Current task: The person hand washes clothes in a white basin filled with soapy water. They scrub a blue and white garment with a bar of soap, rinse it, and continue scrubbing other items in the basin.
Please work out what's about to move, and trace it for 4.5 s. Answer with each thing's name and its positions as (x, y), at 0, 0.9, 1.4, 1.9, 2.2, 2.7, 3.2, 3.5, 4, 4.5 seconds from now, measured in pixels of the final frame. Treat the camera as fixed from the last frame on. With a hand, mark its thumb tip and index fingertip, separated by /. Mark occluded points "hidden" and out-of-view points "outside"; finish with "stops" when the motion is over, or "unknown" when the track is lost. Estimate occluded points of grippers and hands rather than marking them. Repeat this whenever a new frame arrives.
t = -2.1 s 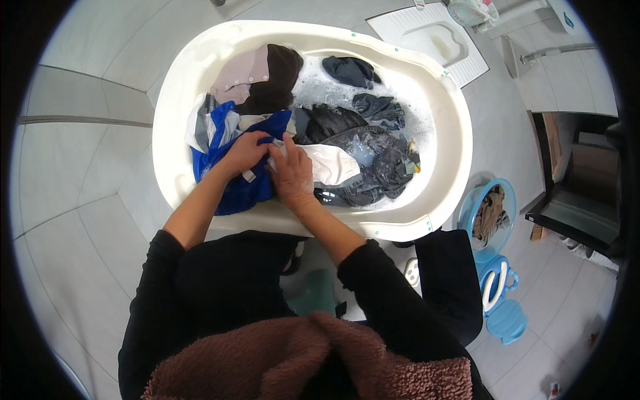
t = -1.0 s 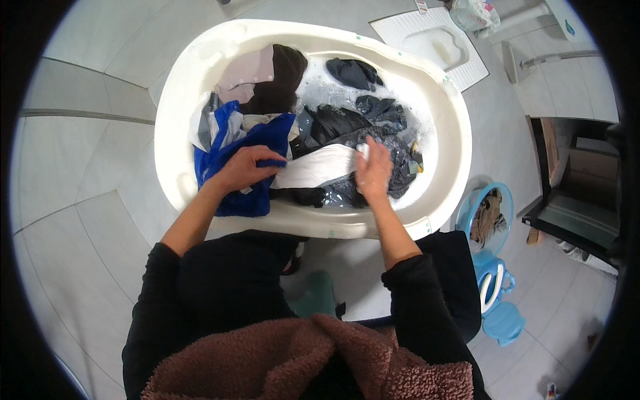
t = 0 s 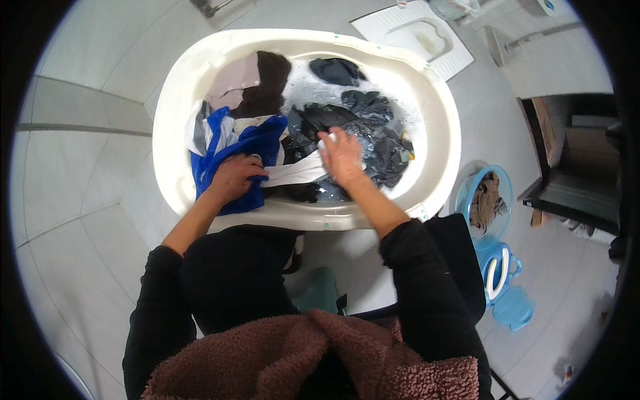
blue and white garment: (250, 158) (252, 145) (251, 153) (252, 163) (258, 193) (262, 164) (273, 151) (272, 158) (268, 164) (274, 143)
white bar of soap: (328, 142) (416, 254) hidden hidden hidden hidden hidden hidden hidden hidden
left hand: (246, 181)/(264, 175) (223, 153)/(236, 145) (229, 144)/(237, 136) (261, 74)/(289, 63) (263, 96)/(298, 90) (244, 88)/(272, 89) (329, 113)/(354, 140) (359, 114)/(373, 117) (355, 118)/(370, 126) (337, 103)/(357, 103)
right hand: (325, 151)/(323, 133) (410, 261)/(417, 248) (436, 239)/(443, 235) (437, 134)/(418, 121) (382, 114)/(359, 113) (338, 133)/(325, 140) (404, 106)/(398, 106) (367, 124)/(365, 123) (370, 109)/(362, 104) (403, 91)/(372, 107)

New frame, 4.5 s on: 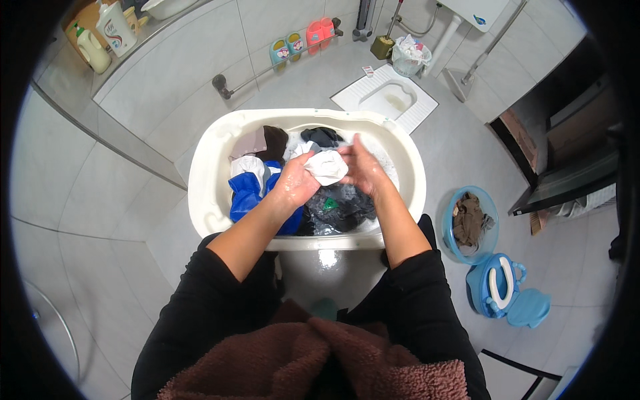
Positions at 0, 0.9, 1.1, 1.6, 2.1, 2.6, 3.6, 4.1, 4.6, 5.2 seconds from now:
blue and white garment: (277, 180) (268, 178) (280, 180) (268, 182) (272, 182) (272, 185) (282, 182) (286, 176) (279, 177) (291, 189)
left hand: (312, 151)/(326, 150) (297, 137)/(307, 152) (315, 153)/(326, 151) (293, 142)/(310, 156) (305, 143)/(321, 156) (296, 142)/(325, 156) (303, 147)/(325, 148) (311, 140)/(334, 142) (295, 134)/(320, 137) (316, 172)/(348, 176)
right hand: (354, 137)/(339, 152) (280, 180)/(287, 184) (331, 145)/(334, 159) (284, 173)/(297, 177) (280, 184)/(297, 171) (295, 163)/(303, 172) (372, 126)/(357, 143) (364, 131)/(357, 142) (330, 159)/(327, 156) (351, 136)/(351, 145)

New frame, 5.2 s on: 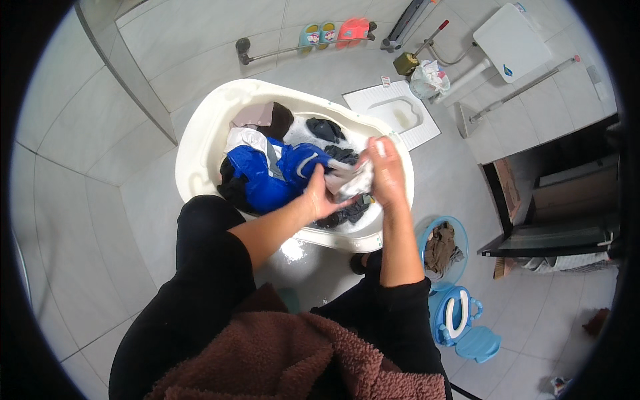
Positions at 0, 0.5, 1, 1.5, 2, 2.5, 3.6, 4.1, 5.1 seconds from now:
left hand: (316, 162)/(345, 175) (329, 150)/(343, 152) (343, 166)/(356, 163) (349, 175)/(361, 172) (345, 164)/(361, 161) (342, 156)/(363, 157) (329, 155)/(334, 163) (327, 153)/(334, 155) (328, 144)/(333, 154)
right hand: (370, 138)/(367, 147) (384, 138)/(377, 150) (376, 136)/(375, 149) (386, 137)/(382, 153) (376, 134)/(376, 151) (376, 139)/(366, 147) (334, 145)/(335, 154) (325, 152)/(329, 161) (322, 156)/(325, 162)

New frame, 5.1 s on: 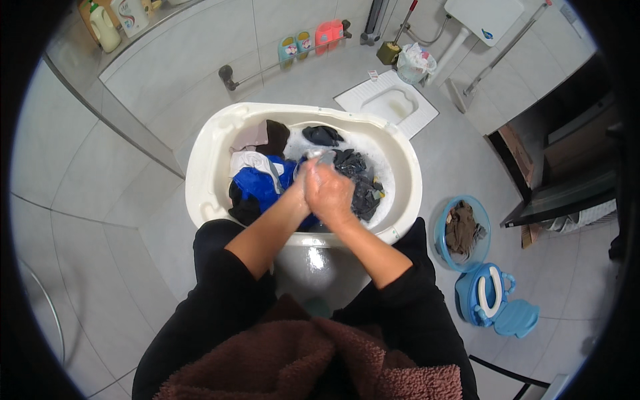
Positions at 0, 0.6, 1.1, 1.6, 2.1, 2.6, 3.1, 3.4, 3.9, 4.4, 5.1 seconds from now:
blue and white garment: (280, 177) (282, 182) (280, 179) (279, 179) (282, 179) (273, 174) (275, 167) (282, 157) (276, 159) (283, 165) (286, 183)
left hand: (322, 149)/(328, 157) (332, 164)/(337, 167) (323, 147)/(332, 153) (318, 149)/(325, 155) (320, 147)/(333, 146) (300, 130)/(318, 124) (300, 130)/(318, 122) (296, 127)/(318, 117) (291, 125)/(315, 116) (311, 139)/(324, 129) (339, 167)/(347, 167)
right hand: (315, 162)/(321, 167) (329, 154)/(332, 159) (314, 160)/(325, 171) (304, 171)/(313, 179) (349, 142)/(351, 160) (354, 142)/(351, 148) (338, 154)/(340, 155) (348, 155)/(350, 155) (348, 153)/(351, 152) (367, 133)/(351, 129) (341, 146)/(350, 152)

